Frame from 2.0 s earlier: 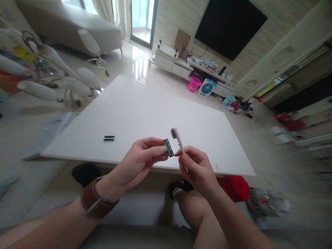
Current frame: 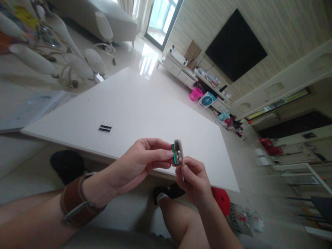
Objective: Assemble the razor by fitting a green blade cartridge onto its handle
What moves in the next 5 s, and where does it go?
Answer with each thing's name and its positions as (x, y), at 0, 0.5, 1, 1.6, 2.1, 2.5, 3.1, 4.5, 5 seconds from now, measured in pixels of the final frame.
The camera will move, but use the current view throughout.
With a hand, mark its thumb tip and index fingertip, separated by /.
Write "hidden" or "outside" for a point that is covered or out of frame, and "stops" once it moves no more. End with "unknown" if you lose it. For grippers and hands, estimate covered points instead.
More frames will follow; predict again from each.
green razor blade cartridge: (175, 154) (175, 155) (175, 156) (175, 157) (173, 154) (170, 150) (168, 150) (167, 149) (167, 146)
beige toothbrush with dark bristles: (182, 158) (182, 157) (182, 156) (182, 155) (184, 151) (186, 149) (182, 149) (175, 152) (181, 149)
left hand: (177, 155)/(174, 152) (176, 155)/(174, 152) (176, 156)/(174, 153) (177, 157)/(174, 153) (175, 155)/(172, 152) (173, 151)/(169, 149) (171, 150)/(168, 147) (170, 148)/(166, 145) (169, 147)/(164, 144)
right hand: (181, 166)/(174, 167) (182, 166)/(175, 166) (181, 166)/(175, 165) (180, 164)/(175, 161) (183, 160)/(176, 157) (182, 159)/(175, 154) (180, 158)/(174, 157) (178, 158)/(171, 157) (181, 158)/(175, 158)

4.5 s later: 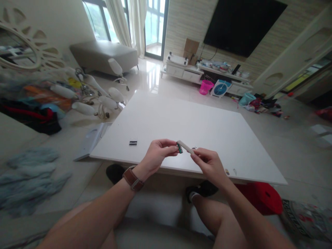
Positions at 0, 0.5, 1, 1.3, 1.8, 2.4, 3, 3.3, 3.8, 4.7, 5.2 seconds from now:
green razor blade cartridge: (180, 148) (179, 146) (176, 142) (173, 139) (172, 138) (175, 142) (177, 145) (178, 146) stops
beige toothbrush with dark bristles: (188, 149) (193, 146) (185, 150) (183, 149) (186, 149) (180, 155) (191, 146) (194, 144) (183, 152) (193, 145) (194, 145)
left hand: (181, 147)/(179, 145) (181, 146)/(177, 144) (176, 142)/(173, 140) (175, 139)/(171, 137) (173, 138)/(170, 137) (176, 142)/(174, 140) (177, 145)/(176, 144) (179, 146)/(177, 145) stops
right hand: (191, 154)/(186, 154) (194, 153)/(190, 155) (191, 154)/(187, 155) (189, 154)/(185, 156) (188, 155)/(185, 157) (187, 157)/(184, 162) (193, 153)/(188, 155) (194, 151)/(188, 151) (191, 154)/(186, 155) (195, 152)/(190, 153) (195, 152)/(191, 156)

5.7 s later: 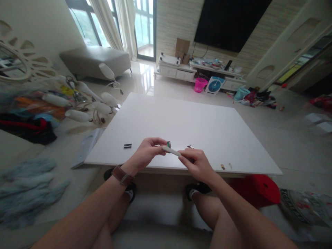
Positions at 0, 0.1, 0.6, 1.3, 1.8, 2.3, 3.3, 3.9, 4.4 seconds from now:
beige toothbrush with dark bristles: (175, 153) (179, 151) (177, 152) (177, 154) (176, 155) (174, 157) (177, 153) (175, 152) (186, 144)
right hand: (182, 155)/(178, 159) (182, 155)/(178, 157) (182, 156)/(176, 155) (183, 158)/(176, 153) (183, 159)/(175, 154) (183, 159)/(175, 155) (184, 155)/(178, 156) (184, 154)/(181, 157) (186, 149)/(183, 152)

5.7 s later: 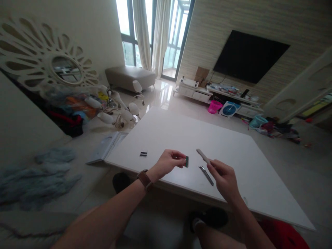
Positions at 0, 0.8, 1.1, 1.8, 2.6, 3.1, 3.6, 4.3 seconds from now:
beige toothbrush with dark bristles: (205, 158) (196, 162) (201, 160) (203, 160) (193, 165) (196, 162) (194, 165) (194, 164)
right hand: (204, 166)/(199, 164) (201, 166)/(196, 167) (201, 166)/(195, 165) (203, 166)/(197, 166) (198, 169)/(193, 171) (197, 168)/(192, 168) (198, 169)/(193, 172) (196, 171)/(193, 176)

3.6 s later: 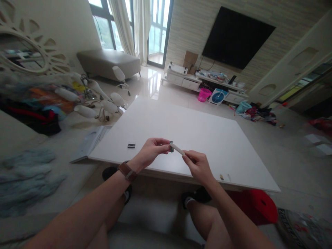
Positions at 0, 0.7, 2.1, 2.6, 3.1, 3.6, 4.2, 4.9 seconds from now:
green razor blade cartridge: (172, 147) (170, 145) (177, 156) (178, 157) (178, 160) (178, 161) stops
beige toothbrush with dark bristles: (181, 151) (180, 151) (189, 147) (186, 149) stops
left hand: (172, 146)/(171, 144) (171, 145)/(170, 142) (178, 155)/(178, 154) (178, 159)/(179, 154) (179, 161)/(178, 155) (178, 162)/(177, 156) (178, 166)/(178, 158) (178, 164)/(178, 155)
right hand: (183, 155)/(179, 158) (182, 156)/(180, 162) (181, 152)/(181, 156) (179, 156)/(180, 161) (179, 160)/(179, 164) (179, 160)/(180, 165) (179, 164)/(180, 167) (178, 163)/(180, 164)

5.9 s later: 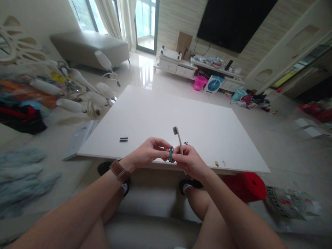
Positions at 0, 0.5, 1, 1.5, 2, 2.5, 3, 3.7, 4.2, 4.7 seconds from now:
left hand: (171, 156)/(172, 150) (172, 156)/(172, 150) (171, 156)/(171, 151) (172, 156)/(171, 150) (172, 157)/(171, 152) (172, 157)/(171, 152) (172, 153)/(172, 150) (173, 152)/(172, 153) (173, 152)/(172, 153) (174, 149)/(174, 152)

